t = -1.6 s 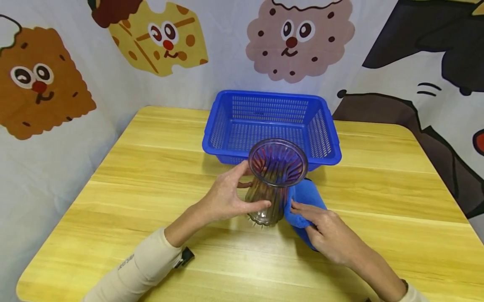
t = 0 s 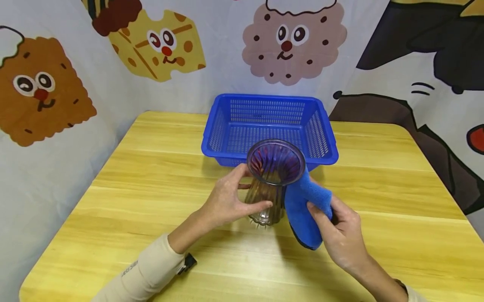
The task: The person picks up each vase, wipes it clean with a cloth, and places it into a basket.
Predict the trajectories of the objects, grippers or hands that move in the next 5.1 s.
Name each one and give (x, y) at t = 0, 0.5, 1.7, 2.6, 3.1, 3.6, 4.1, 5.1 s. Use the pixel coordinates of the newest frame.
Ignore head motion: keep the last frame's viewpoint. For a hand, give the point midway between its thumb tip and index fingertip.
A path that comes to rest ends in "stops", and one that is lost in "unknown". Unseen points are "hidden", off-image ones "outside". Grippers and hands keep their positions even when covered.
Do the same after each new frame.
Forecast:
blue cleaning cloth: (306, 211) (307, 208) (296, 212) (296, 210) (295, 210) (298, 210) (300, 208) (304, 205)
right hand: (310, 194) (307, 191) (300, 203) (300, 210) (301, 212) (300, 216) stops

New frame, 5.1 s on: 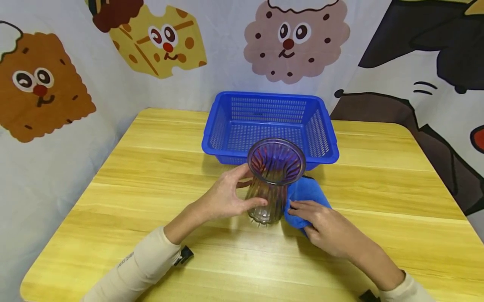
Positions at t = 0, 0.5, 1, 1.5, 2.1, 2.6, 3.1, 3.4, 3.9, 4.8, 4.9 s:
blue cleaning cloth: (304, 204) (320, 214) (309, 212) (300, 212) (300, 212) (299, 213) (299, 214) (297, 215) stops
right hand: (298, 217) (327, 194) (314, 191) (304, 195) (301, 201) (303, 205) (302, 208) (301, 209) (301, 211) stops

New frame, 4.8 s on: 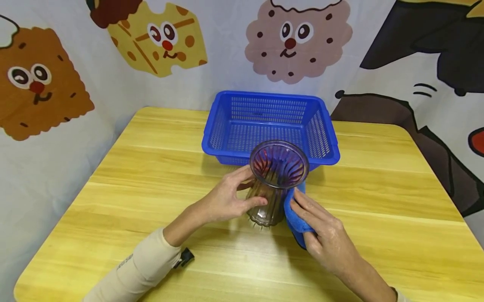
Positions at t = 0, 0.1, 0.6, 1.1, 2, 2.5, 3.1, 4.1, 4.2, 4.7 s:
blue cleaning cloth: (296, 216) (295, 217) (296, 216) (297, 216) (302, 213) (304, 213) (304, 212) (314, 221) (315, 219) (303, 214)
right hand: (302, 215) (302, 216) (303, 217) (303, 218) (301, 218) (300, 220) (299, 222) (317, 198) (320, 195) (308, 200)

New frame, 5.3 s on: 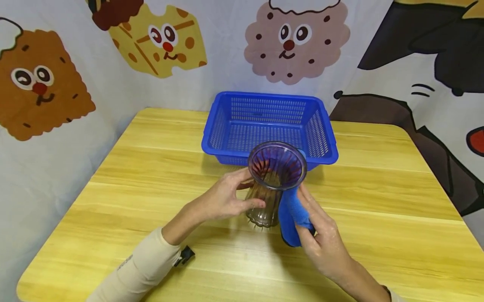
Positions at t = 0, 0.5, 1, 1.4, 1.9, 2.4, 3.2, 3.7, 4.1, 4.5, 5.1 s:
blue cleaning cloth: (293, 214) (294, 214) (298, 216) (299, 217) (300, 217) (298, 217) (298, 217) (298, 215) (301, 212) stops
right hand: (300, 206) (300, 205) (304, 209) (306, 210) (307, 210) (307, 213) (305, 216) (304, 217) (303, 219) (303, 220) (300, 222)

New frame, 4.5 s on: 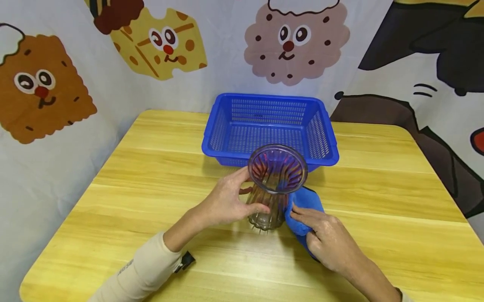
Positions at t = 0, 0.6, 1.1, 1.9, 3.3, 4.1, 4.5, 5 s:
right hand: (302, 221) (299, 224) (298, 226) (300, 216) (305, 202) (307, 203) (305, 203) (303, 209)

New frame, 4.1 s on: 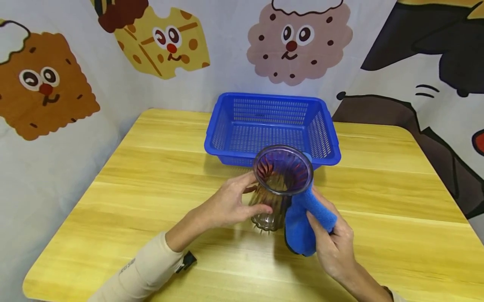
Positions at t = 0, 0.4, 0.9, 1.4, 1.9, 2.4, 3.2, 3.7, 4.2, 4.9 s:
right hand: (310, 202) (309, 201) (306, 208) (309, 211) (310, 210) (310, 214) (309, 217) (309, 219) stops

